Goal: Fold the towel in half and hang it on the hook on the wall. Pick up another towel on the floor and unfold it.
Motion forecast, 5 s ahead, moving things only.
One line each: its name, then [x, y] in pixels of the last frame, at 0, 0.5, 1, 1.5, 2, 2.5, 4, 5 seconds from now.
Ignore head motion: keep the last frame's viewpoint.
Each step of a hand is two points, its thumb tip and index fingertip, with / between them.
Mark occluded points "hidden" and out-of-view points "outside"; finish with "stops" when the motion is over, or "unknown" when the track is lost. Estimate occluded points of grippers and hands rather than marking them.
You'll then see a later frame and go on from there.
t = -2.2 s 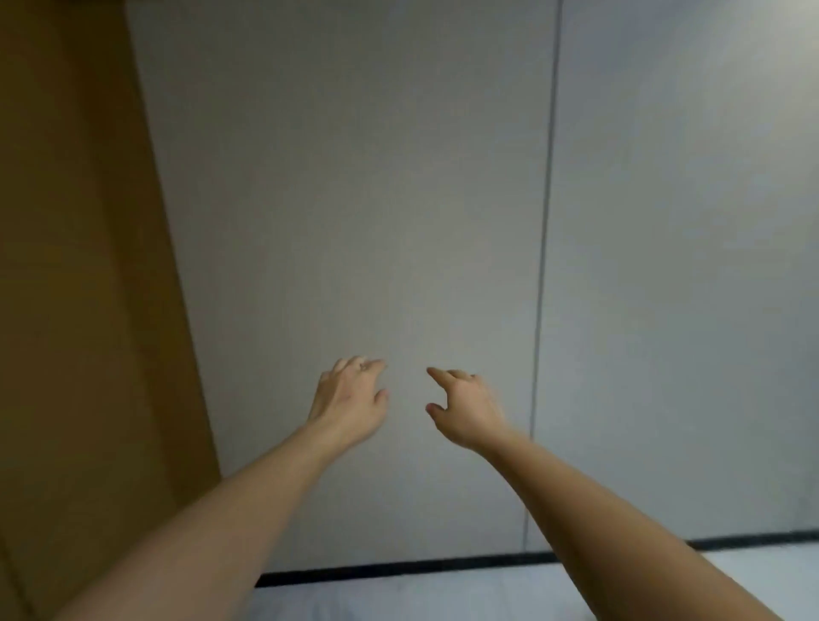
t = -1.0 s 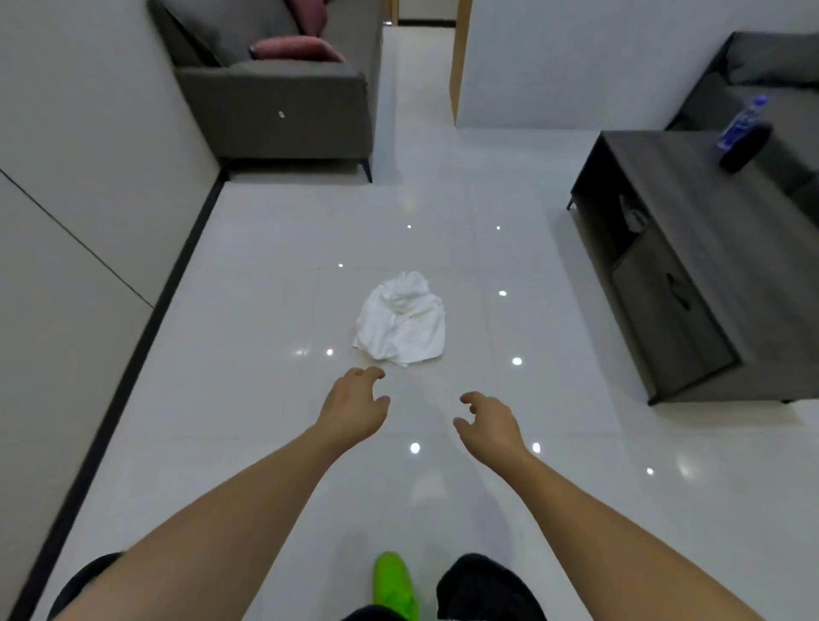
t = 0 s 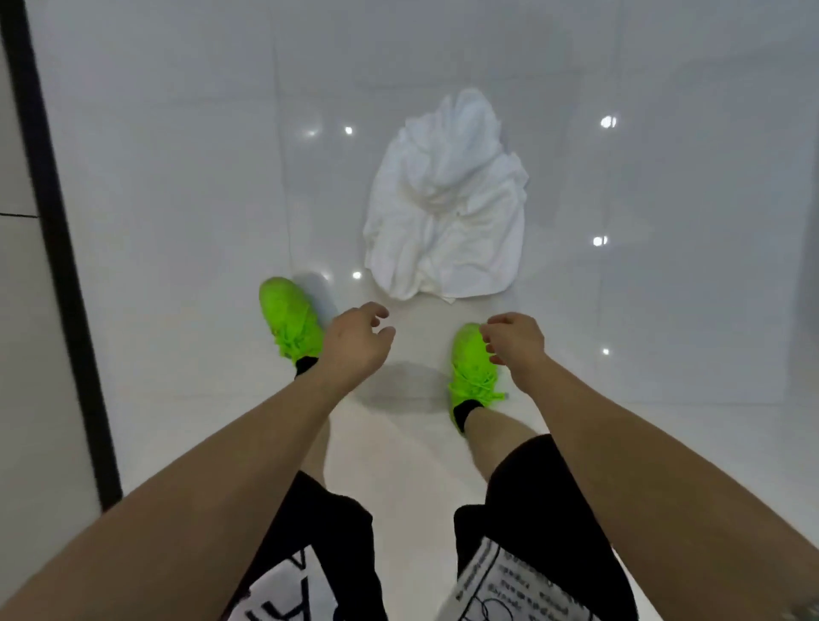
white towel: [454, 224] [455, 238] [513, 200] hidden hidden hidden hidden hidden
left hand: [390, 329]/[387, 317] [407, 267]/[407, 263] [518, 213]/[524, 169] unknown
right hand: [480, 332]/[483, 329] [479, 285]/[480, 284] [568, 182]/[576, 177] unknown

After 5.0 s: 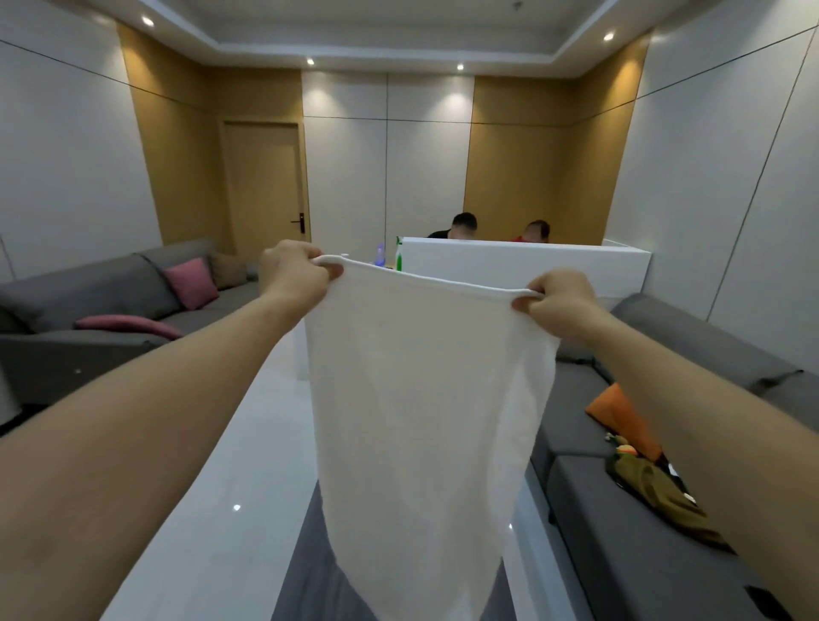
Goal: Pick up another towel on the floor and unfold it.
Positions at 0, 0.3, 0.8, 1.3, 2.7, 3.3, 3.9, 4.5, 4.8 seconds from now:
white towel: [425, 429] [416, 416] [397, 361] [398, 349] outside outside outside outside outside
left hand: [339, 260]/[338, 269] [337, 281]/[333, 282] [335, 258]/[331, 259] [326, 316]/[328, 318] outside outside outside outside [339, 611]/[331, 615]
right hand: [517, 300]/[527, 316] [491, 307]/[495, 314] [459, 265]/[457, 271] [468, 334]/[463, 336] outside outside outside outside [457, 606]/[458, 609]

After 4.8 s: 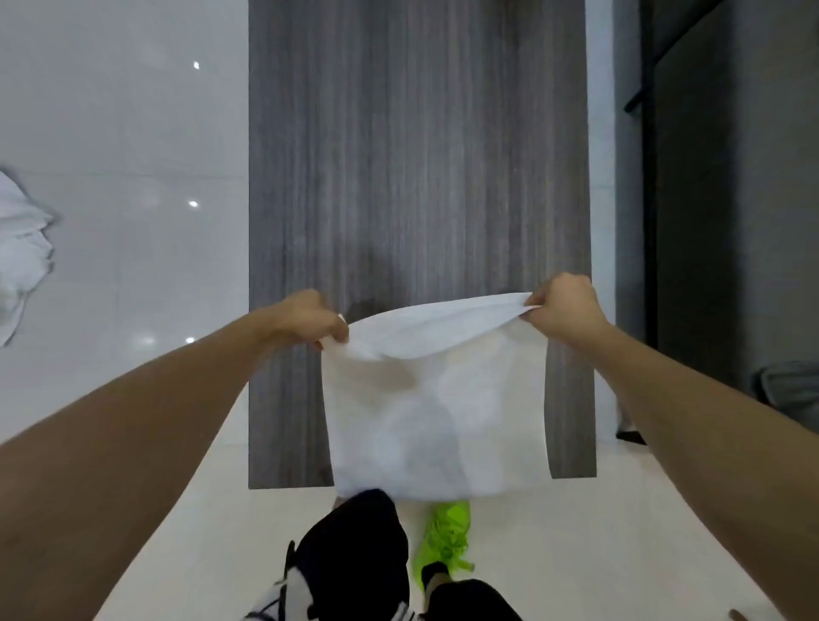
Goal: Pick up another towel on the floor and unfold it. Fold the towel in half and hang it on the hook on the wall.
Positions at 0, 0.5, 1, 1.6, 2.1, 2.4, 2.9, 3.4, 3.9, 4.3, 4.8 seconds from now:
white towel: [438, 403] [460, 99] [432, 157] [432, 297] [429, 292] [432, 297] [434, 303] [432, 302] [428, 341] [426, 362] [423, 356]
left hand: [346, 337]/[333, 341] [279, 42]/[251, 51] [317, 236]/[315, 236] [340, 424]/[332, 426] [350, 368]/[345, 368] [350, 365]/[342, 367] [350, 376]/[344, 376] [338, 378]/[332, 375] [349, 455]/[348, 456] [364, 447]/[354, 452] [318, 268]/[300, 267]
right hand: [527, 311]/[526, 310] [674, 26]/[668, 20] [586, 231]/[571, 229] [523, 404]/[527, 393] [522, 372]/[524, 362] [521, 376]/[526, 368] [480, 377]/[495, 356] [511, 377]/[500, 352] [549, 429]/[545, 407] [522, 434]/[527, 410] [498, 240]/[509, 236]

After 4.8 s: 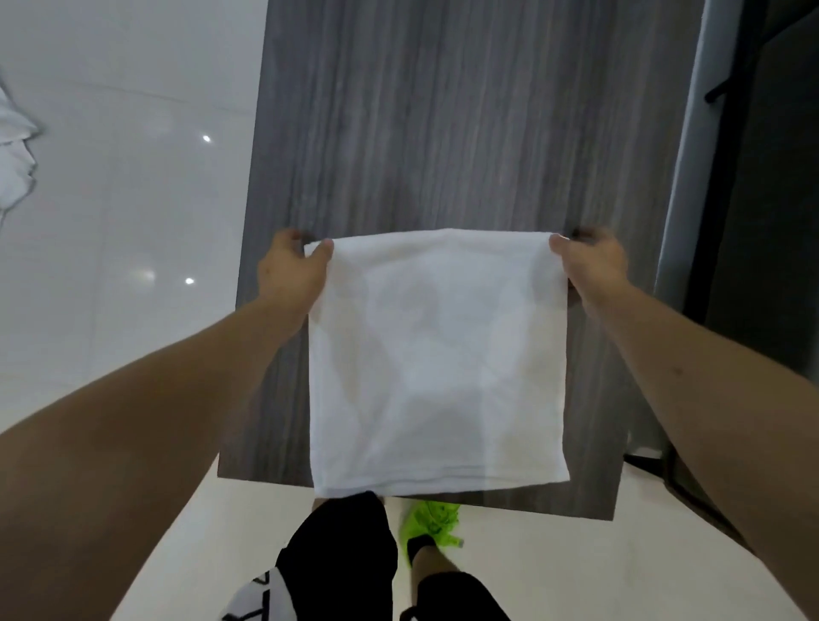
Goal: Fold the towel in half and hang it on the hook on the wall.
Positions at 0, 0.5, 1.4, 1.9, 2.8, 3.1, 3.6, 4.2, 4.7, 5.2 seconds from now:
left hand: [327, 237]/[306, 232] [310, 238]/[307, 232] unknown
right hand: [552, 234]/[564, 231] [542, 232]/[547, 232] unknown

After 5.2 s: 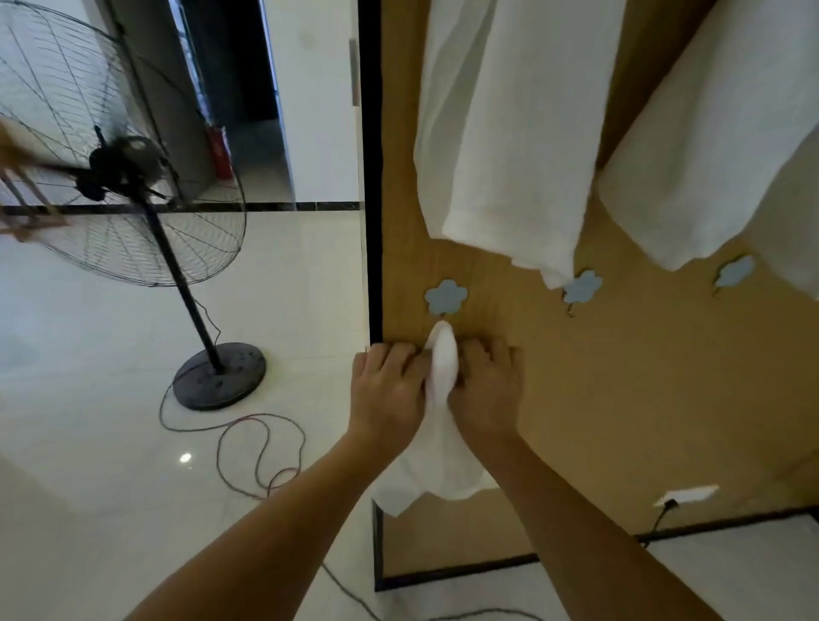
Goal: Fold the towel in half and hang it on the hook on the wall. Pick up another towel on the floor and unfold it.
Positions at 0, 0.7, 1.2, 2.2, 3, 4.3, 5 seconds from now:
white towel: [438, 429] [388, 440] [400, 497] hidden hidden hidden hidden
left hand: [426, 361]/[422, 356] [389, 406]/[410, 396] outside unknown
right hand: [460, 363]/[457, 361] [413, 387]/[451, 382] outside unknown

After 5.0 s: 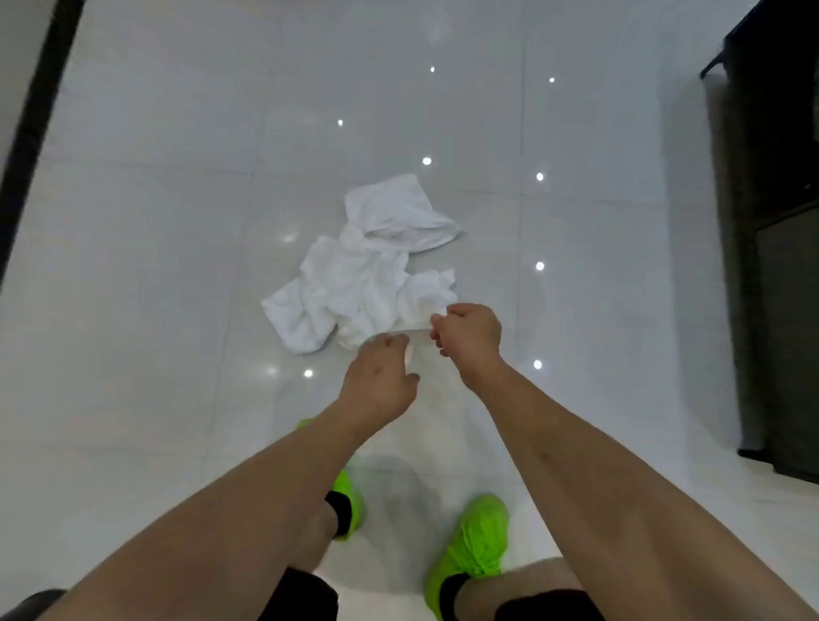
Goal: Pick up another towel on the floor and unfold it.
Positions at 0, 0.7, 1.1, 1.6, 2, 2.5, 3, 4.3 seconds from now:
white towel: [412, 314] hidden hidden hidden hidden hidden hidden outside

